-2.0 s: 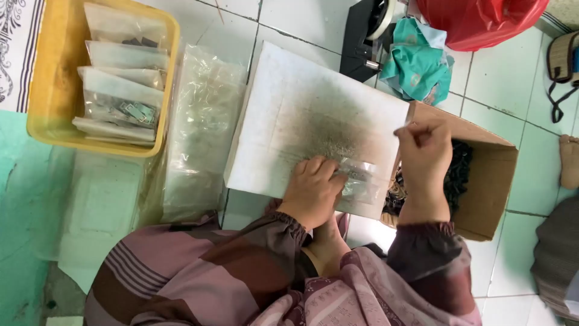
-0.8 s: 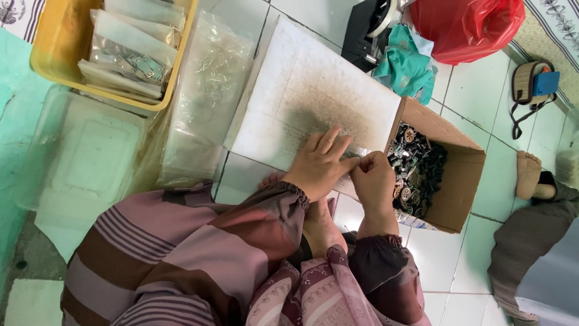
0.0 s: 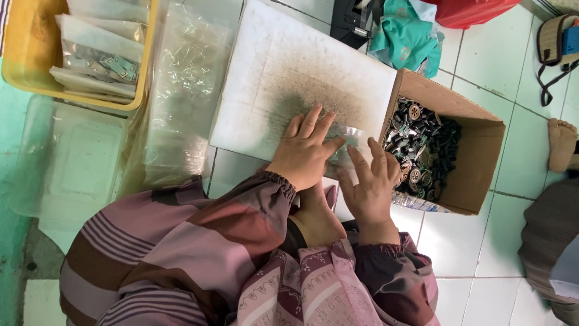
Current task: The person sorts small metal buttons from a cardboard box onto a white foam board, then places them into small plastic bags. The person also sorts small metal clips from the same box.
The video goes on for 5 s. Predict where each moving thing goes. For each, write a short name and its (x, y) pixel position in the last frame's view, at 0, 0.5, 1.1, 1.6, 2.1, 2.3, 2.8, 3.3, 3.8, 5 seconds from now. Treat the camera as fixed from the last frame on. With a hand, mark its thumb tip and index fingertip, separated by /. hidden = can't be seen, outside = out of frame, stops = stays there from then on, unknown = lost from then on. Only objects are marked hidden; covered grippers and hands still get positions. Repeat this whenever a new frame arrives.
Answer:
small clear bag of metal parts: (346, 145) (344, 148) (338, 140) (242, 122) (99, 45) stops
left hand: (323, 156)/(341, 142) (325, 160)/(337, 142) (316, 148)/(318, 147) (210, 106)/(215, 106) (29, 26)/outside (54, 31)/outside (202, 69)/(193, 41) (337, 238)/(337, 219) (324, 235)/(314, 226) (378, 198)/(387, 187)
right hand: (341, 166)/(352, 146) (339, 174)/(353, 158) (357, 151)/(352, 151) (255, 131)/(261, 123) (134, 61)/(126, 53) (122, 78)/(128, 66) (246, 216)/(248, 196) (306, 230)/(315, 212) (319, 213)/(318, 199) (400, 167)/(398, 157)

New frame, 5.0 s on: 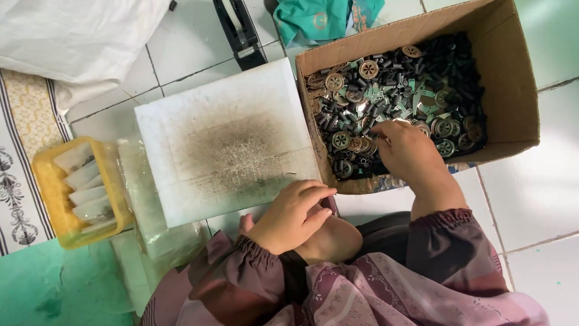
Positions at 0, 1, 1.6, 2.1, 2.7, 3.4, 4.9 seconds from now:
round metal button: hidden (299, 135) (273, 144) (261, 140) stops
round metal button: hidden hidden hidden hidden (266, 149) (251, 137) (249, 137)
left hand: (326, 208)/(335, 190) (260, 159)/(256, 139) (273, 169)/(271, 153) (268, 168)/(263, 147) (264, 165)/(256, 142) (271, 169)/(263, 144) (360, 152)/(360, 147)
right hand: (380, 141)/(376, 130) (312, 138)/(310, 138) (293, 160)/(287, 148) (344, 139)/(343, 125) (277, 147)/(275, 146) (332, 154)/(326, 140) (397, 131)/(396, 129)

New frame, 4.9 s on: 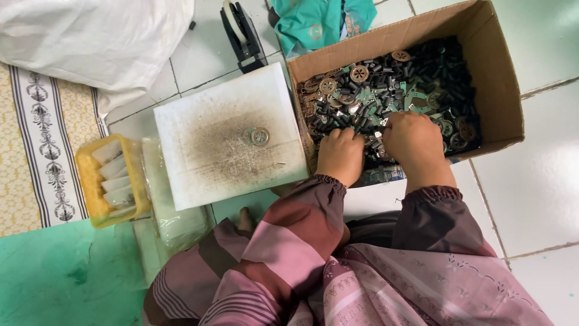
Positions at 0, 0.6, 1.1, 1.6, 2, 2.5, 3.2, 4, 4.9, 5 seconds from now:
round metal button: hidden (299, 171) (250, 154) stops
round metal button: hidden (287, 134) (272, 146) stops
round metal button: hidden hidden hidden hidden hidden hidden hidden (339, 146) (251, 162) (252, 160)
round metal button: hidden hidden hidden hidden hidden hidden hidden hidden (290, 144) (270, 155)
left hand: (354, 151)/(355, 147) (299, 173)/(298, 170) (247, 156)/(246, 152) (248, 152)/(242, 143) (316, 170)/(316, 159) (354, 147)/(355, 144) (352, 148)/(352, 144) (334, 147)/(335, 144) (251, 163)/(246, 150) (254, 163)/(248, 153)
right hand: (392, 132)/(391, 130) (298, 135)/(293, 127) (281, 143)/(277, 135) (277, 145)/(275, 139) (345, 142)/(341, 130) (408, 122)/(407, 120) (411, 123)/(408, 120) (366, 141)/(366, 139) (299, 143)/(293, 139) (276, 154)/(274, 151)

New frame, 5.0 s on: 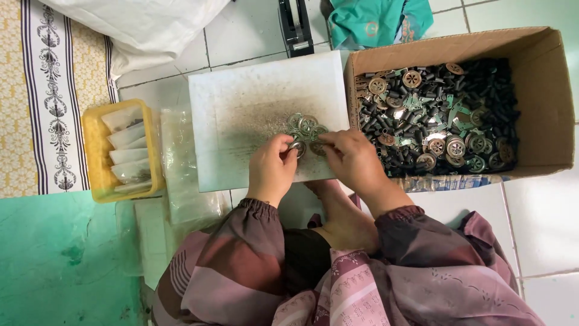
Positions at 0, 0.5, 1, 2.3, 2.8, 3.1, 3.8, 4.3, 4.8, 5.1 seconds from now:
round metal button: hidden hidden hidden (403, 149) (373, 149) (398, 136) (317, 155) stops
round metal button: hidden hidden hidden hidden hidden hidden hidden hidden (456, 157) (397, 143)
left hand: (295, 152)/(291, 141) (351, 162)/(351, 150) (419, 161)/(414, 155) (398, 148)/(396, 141) (368, 157)/(371, 138) (372, 157)/(377, 139) (312, 170)/(309, 156) (418, 203)/(422, 182) (419, 199)/(414, 174) (400, 175)/(400, 145)
right hand: (326, 146)/(325, 142) (382, 138)/(380, 129) (436, 145)/(435, 139) (438, 133)/(425, 131) (383, 151)/(385, 143) (404, 136)/(397, 129) (321, 158)/(322, 155) (471, 150)/(471, 139) (464, 154)/(468, 141) (408, 146)/(406, 136)

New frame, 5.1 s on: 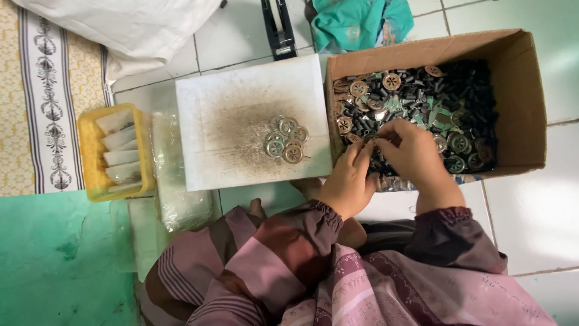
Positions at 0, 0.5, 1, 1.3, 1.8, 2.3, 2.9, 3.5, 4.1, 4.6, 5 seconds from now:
round metal button: (370, 139) (283, 132) (295, 139) stops
round metal button: hidden hidden hidden hidden hidden (422, 147) (316, 172) (281, 155) (281, 150) (290, 166) (290, 166)
left hand: (373, 171)/(372, 141) (278, 168)/(278, 141) (343, 172)/(345, 153) (417, 178)/(412, 155) (370, 203)/(370, 180) (330, 247)/(309, 217) (303, 249)/(297, 241) (264, 168)/(275, 155) (276, 175)/(283, 157) (363, 171)/(372, 161) (355, 162)/(360, 157)
right hand: (383, 143)/(382, 133) (296, 132)/(296, 123) (390, 134)/(389, 125) (431, 144)/(436, 133) (443, 133)/(437, 136) (422, 155)/(420, 141) (327, 171)/(324, 166) (291, 156)/(286, 160) (286, 167)/(287, 160) (426, 141)/(425, 133) (405, 154)/(406, 142)

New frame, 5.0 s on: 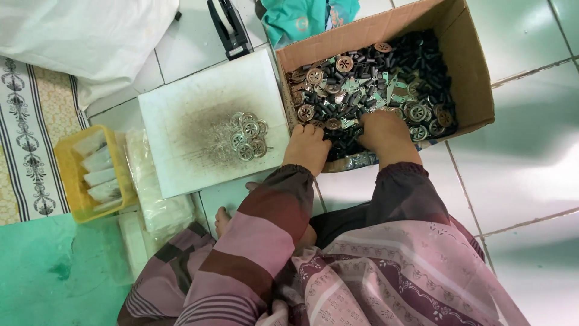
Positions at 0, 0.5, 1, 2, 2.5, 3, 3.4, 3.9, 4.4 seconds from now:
round metal button: hidden (329, 143) (259, 151) (266, 169) stops
empty clear plastic bag: hidden hidden hidden hidden hidden hidden hidden (148, 208) (154, 223)
left hand: (319, 152)/(323, 147) (324, 138)/(326, 138) (244, 180)/(237, 167) (191, 196)/(175, 185) (196, 201)/(171, 189) (210, 197)/(188, 180) (105, 226)/(103, 217) (121, 206)/(114, 199) (132, 213)/(129, 207)
right hand: (363, 138)/(363, 127) (334, 150)/(331, 140) (269, 144)/(266, 141) (295, 161)/(304, 141) (295, 160)/(315, 135) (285, 162)/(293, 138) (181, 244)/(168, 238) (185, 223)/(182, 214) (184, 241)/(188, 237)

